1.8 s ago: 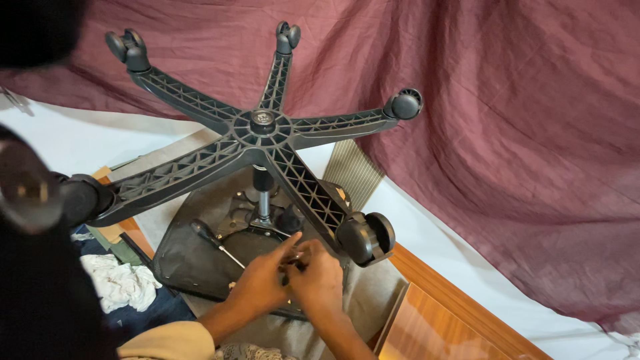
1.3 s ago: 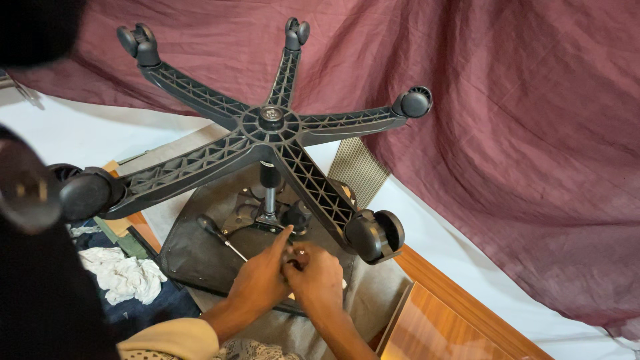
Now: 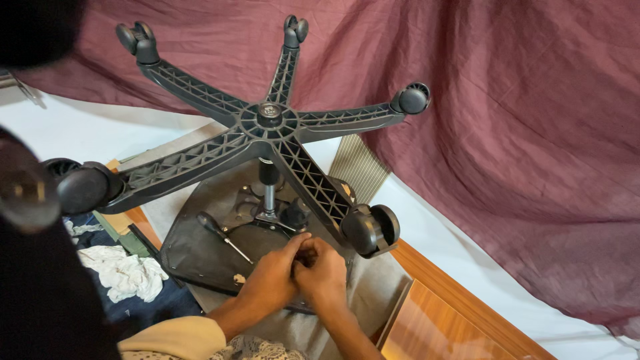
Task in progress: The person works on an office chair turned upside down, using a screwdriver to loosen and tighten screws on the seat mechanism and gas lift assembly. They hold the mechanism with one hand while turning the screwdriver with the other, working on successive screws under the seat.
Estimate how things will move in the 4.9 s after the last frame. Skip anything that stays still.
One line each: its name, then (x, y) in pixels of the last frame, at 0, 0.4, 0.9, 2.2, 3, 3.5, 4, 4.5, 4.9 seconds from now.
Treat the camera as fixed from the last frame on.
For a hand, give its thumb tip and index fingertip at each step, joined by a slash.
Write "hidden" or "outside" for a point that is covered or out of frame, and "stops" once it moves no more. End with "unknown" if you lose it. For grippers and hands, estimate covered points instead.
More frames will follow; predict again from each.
dark-handled screwdriver: (303, 257) (300, 257) (297, 255) (290, 259) (299, 257) (299, 256) (300, 252) (300, 254) (305, 256)
left hand: (298, 273)/(307, 233) (296, 272)/(300, 246) (295, 271)/(296, 250) (288, 270)/(279, 259) (302, 279)/(310, 236) (298, 273)/(303, 244) (298, 264)/(299, 250) (302, 272)/(297, 250) (303, 273)/(315, 247)
right hand: (296, 259)/(300, 249) (292, 261)/(298, 250) (288, 261)/(297, 250) (279, 267)/(291, 252) (300, 263)/(312, 232) (294, 261)/(309, 238) (294, 260)/(308, 243) (294, 260)/(307, 252) (300, 261)/(313, 237)

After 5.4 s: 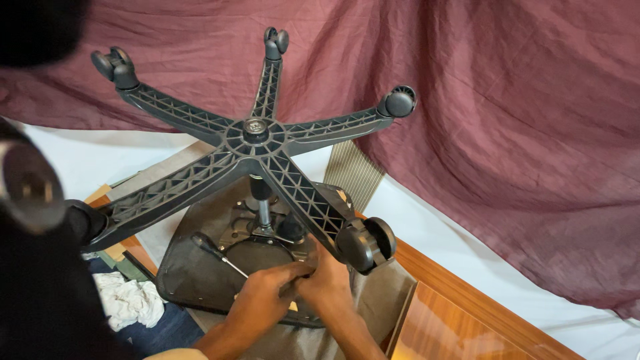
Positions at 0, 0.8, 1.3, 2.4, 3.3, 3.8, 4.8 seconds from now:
left hand: (299, 290)/(311, 263) (290, 280)/(287, 262) (293, 294)/(293, 262) (284, 280)/(285, 258) (294, 279)/(297, 259) (290, 284)/(292, 261) (286, 285)/(293, 265)
right hand: (298, 275)/(308, 236) (290, 275)/(303, 255) (288, 277)/(295, 261) (287, 272)/(293, 251) (295, 272)/(302, 243) (289, 277)/(298, 258) (284, 281)/(296, 250)

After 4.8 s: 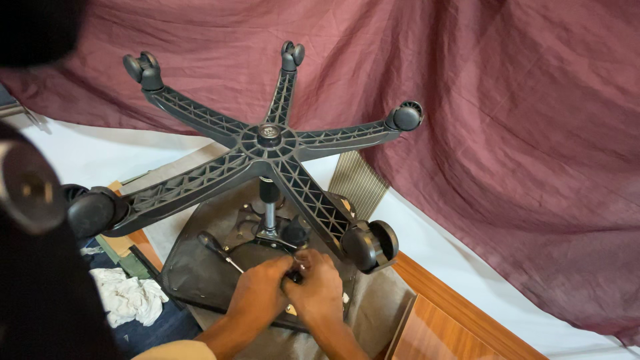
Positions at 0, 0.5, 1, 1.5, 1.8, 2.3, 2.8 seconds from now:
right hand: (288, 280)/(301, 250) (287, 277)/(304, 236) (292, 275)/(304, 234) (290, 275)/(310, 235) (283, 279)/(293, 258) (287, 278)/(294, 262) (286, 273)/(298, 265)

